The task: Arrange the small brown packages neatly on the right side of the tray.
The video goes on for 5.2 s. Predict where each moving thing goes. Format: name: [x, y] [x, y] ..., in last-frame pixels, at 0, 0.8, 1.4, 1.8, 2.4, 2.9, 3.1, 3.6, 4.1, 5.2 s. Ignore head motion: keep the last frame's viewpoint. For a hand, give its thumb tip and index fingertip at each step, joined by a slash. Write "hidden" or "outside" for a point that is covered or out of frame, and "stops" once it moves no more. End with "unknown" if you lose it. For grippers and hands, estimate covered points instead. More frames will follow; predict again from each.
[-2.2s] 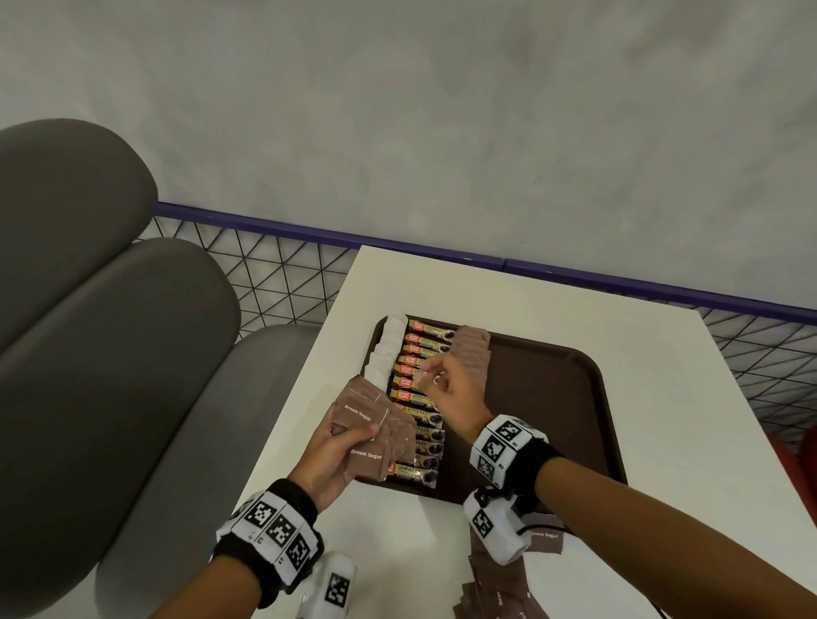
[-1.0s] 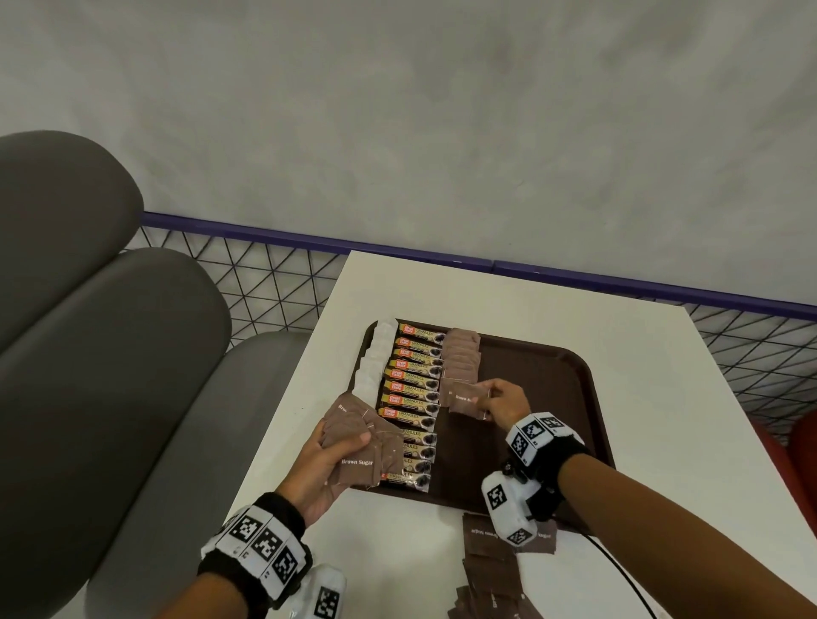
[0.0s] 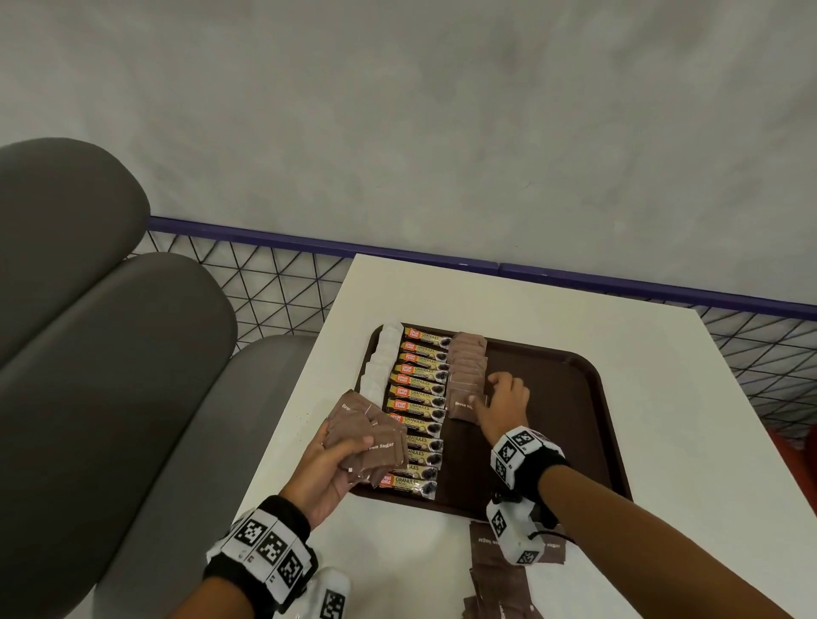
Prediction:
brown sugar packet: [382, 447] [382, 436] [463, 402] [465, 411] [464, 412] [467, 421] [467, 421] hidden hidden hidden
brown sugar packet: hidden hidden hidden hidden [372, 442] [383, 438] [388, 440] [468, 412] [465, 423] [469, 429]
left hand: [372, 445]/[368, 409] [364, 436]/[364, 408] [367, 448]/[363, 411] [358, 445]/[359, 410] [366, 452]/[356, 409] [373, 449]/[364, 412] [364, 452]/[363, 414] [359, 452]/[358, 412] [356, 455]/[357, 415] [366, 430]/[372, 410]
right hand: [472, 397]/[489, 381] [382, 437]/[396, 418] [466, 411]/[469, 408] [469, 417]/[477, 415] [469, 411]/[483, 390] [378, 444]/[394, 431] [383, 441]/[398, 438] [474, 417]/[477, 421] [475, 431]/[482, 424] [377, 453]/[397, 429]

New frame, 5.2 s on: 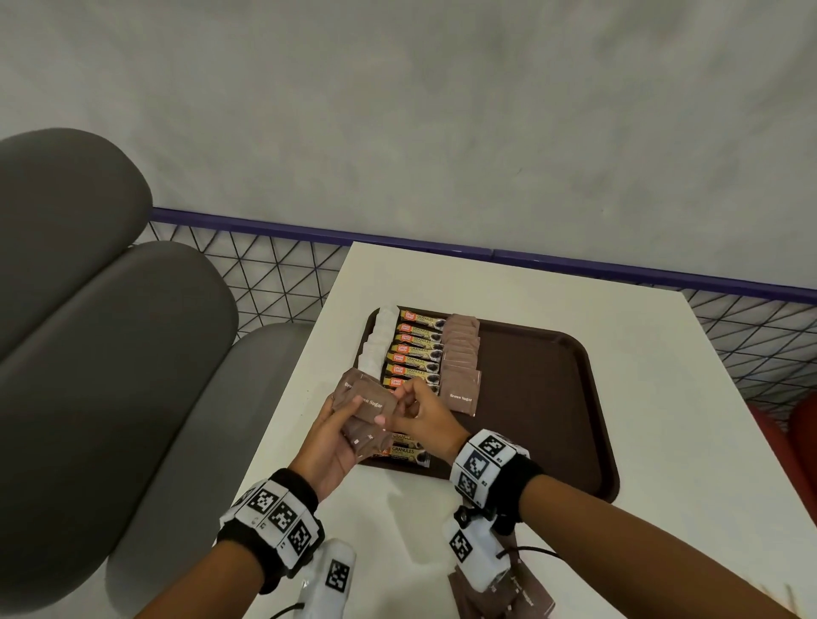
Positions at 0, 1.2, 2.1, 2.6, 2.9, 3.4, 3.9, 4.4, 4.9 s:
small stack of brown sugar packets: [360, 415] [345, 414] [365, 415] [373, 416] [379, 418] [355, 414] [362, 414] [371, 412] [373, 415]
brown sugar packet: [374, 403] [458, 408] hidden hidden hidden hidden hidden hidden hidden
brown sugar packet: hidden hidden [376, 402] [400, 391] [430, 384] [459, 419] [456, 417] hidden hidden
left hand: [363, 398]/[369, 382] [348, 417]/[349, 386] [374, 417]/[364, 382] [377, 419]/[373, 383] [383, 420]/[378, 387] [358, 412]/[354, 384] [364, 412]/[367, 390] [377, 411]/[379, 387] [381, 414]/[383, 390]
right hand: [374, 420]/[392, 398] [462, 415]/[470, 412] [409, 391]/[419, 387] [401, 397]/[404, 403] [431, 392]/[432, 393] [466, 422]/[465, 416] [465, 414]/[478, 399] [389, 407]/[403, 386] [387, 406]/[392, 397]

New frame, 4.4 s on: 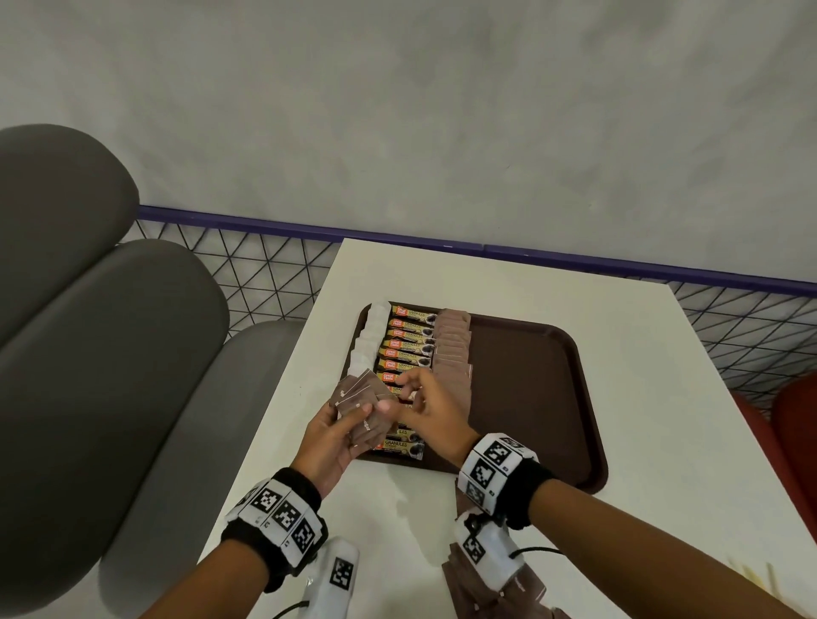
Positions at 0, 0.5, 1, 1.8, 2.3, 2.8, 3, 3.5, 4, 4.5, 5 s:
small stack of brown sugar packets: [364, 406] [365, 409] [357, 411] [360, 409] [367, 410] [377, 417] [361, 423] [348, 428] [353, 426] [370, 421] [364, 420]
brown sugar packet: hidden [381, 390] [451, 396] [446, 410] hidden hidden hidden hidden hidden hidden hidden
brown sugar packet: hidden hidden hidden [371, 419] [394, 415] [420, 412] [447, 409] [453, 425] [451, 425] hidden hidden
brown sugar packet: hidden hidden hidden hidden hidden hidden hidden hidden [368, 432] [392, 425] [446, 424]
left hand: [369, 405]/[371, 381] [374, 408]/[375, 385] [365, 415]/[361, 386] [367, 419]/[364, 388] [384, 417]/[375, 394] [382, 416]/[382, 399] [365, 421]/[361, 405] [353, 426]/[342, 409] [357, 424]/[347, 407] [378, 419]/[376, 404] [370, 420]/[371, 410]
right hand: [381, 400]/[395, 380] [379, 400]/[384, 391] [455, 397]/[455, 391] [456, 406]/[455, 389] [393, 422]/[403, 413] [420, 418]/[427, 411] [450, 417]/[457, 412] [463, 430]/[465, 419] [460, 426]/[471, 412] [400, 425]/[407, 417] [460, 428]/[466, 425]

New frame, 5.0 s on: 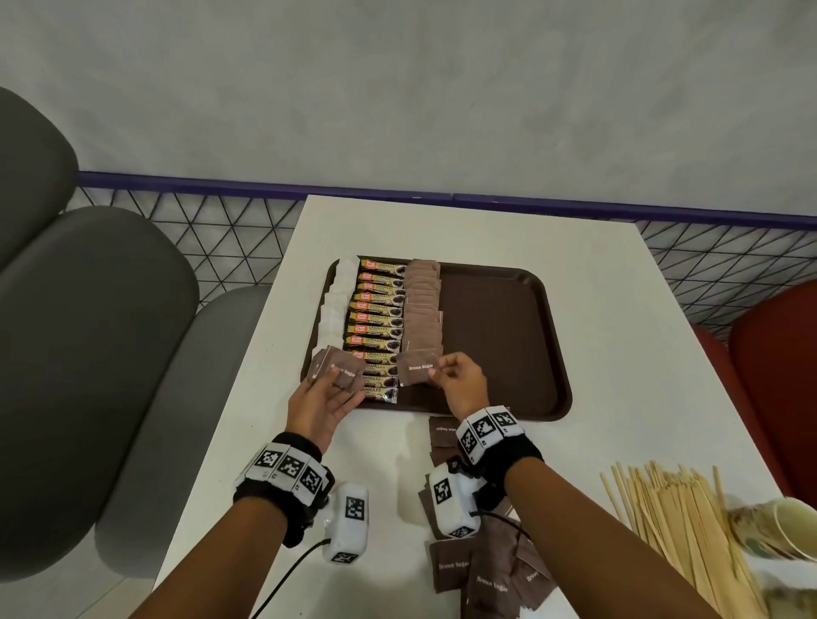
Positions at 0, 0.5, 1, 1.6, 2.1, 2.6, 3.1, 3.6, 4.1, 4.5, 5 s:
brown sugar packet: hidden hidden hidden [358, 369] [424, 374] [419, 378] [416, 384] hidden hidden hidden hidden
brown sugar packet: hidden hidden hidden hidden [326, 360] [336, 363] [363, 360] [418, 371] [418, 387] stops
left hand: [341, 368]/[343, 359] [337, 366]/[340, 360] [336, 367]/[335, 354] [344, 366]/[347, 355] [329, 363]/[332, 356] [326, 364]/[328, 361] [353, 363]/[349, 359] [358, 373]/[356, 361] [355, 388]/[355, 378] [424, 434]/[428, 421] [452, 484]/[459, 451]
right hand: [431, 370]/[437, 367] [432, 382]/[445, 386] [433, 374]/[444, 370] [365, 380]/[375, 370] [435, 376]/[439, 369] [432, 379]/[434, 376] [399, 354]/[403, 349] [426, 372]/[427, 368] [426, 387]/[433, 382] [468, 425]/[473, 418] [498, 468]/[492, 445]

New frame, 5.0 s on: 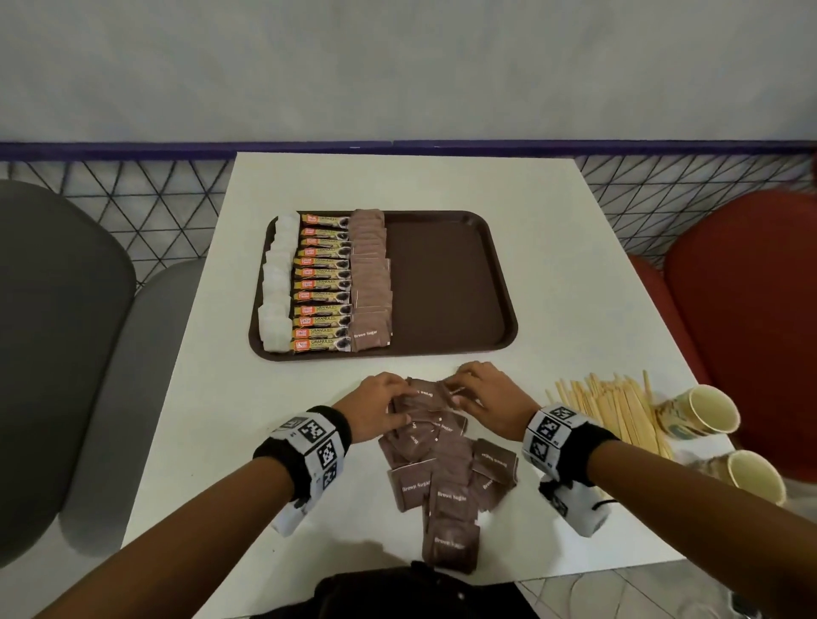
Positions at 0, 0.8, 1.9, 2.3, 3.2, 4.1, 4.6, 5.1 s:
large pile of brown sugar packets: [447, 466] [435, 448] [416, 436] [402, 429] [402, 424] [360, 385] [375, 376] [406, 371]
left hand: [409, 417]/[415, 388] [400, 426]/[399, 382] [419, 487]/[392, 375] [417, 465]/[383, 372] [406, 457]/[373, 376] [364, 330]/[403, 353] [391, 354]/[406, 359] [423, 364]/[426, 360]
right hand: [451, 396]/[446, 378] [437, 502]/[413, 424] [404, 421]/[422, 376] [390, 452]/[405, 395] [403, 436]/[397, 404] [358, 336]/[371, 325] [383, 304]/[375, 326] [411, 325]/[410, 329]

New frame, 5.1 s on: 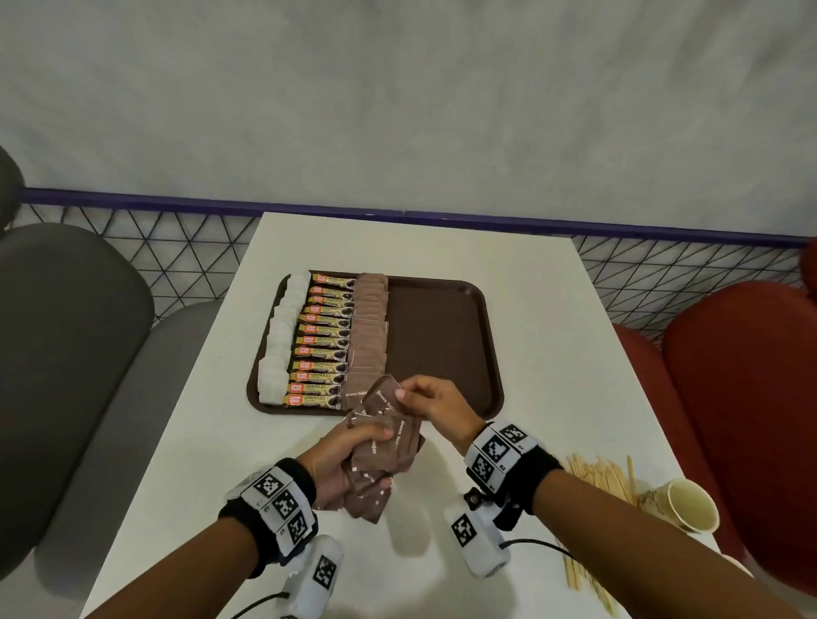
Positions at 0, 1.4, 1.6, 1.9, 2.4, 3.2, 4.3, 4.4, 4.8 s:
large pile of brown sugar packets: [378, 447] [340, 402] [319, 374] [306, 383] [292, 392] [338, 344] [307, 338] stops
brown sugar packet: [387, 394] [418, 319] [418, 297] [417, 291] [410, 292] [403, 289] stops
brown sugar packet: hidden hidden hidden hidden [309, 377] [355, 324] [401, 292] stops
left hand: [401, 435]/[407, 428] [351, 376]/[359, 368] [329, 364]/[336, 351] unknown
right hand: [396, 394]/[394, 398] [424, 318]/[426, 316] [422, 296]/[425, 294] [424, 285]/[426, 284] [418, 288]/[419, 284] [363, 320]/[364, 316] [415, 291]/[406, 286] [414, 292]/[407, 286] [402, 280]/[402, 268]

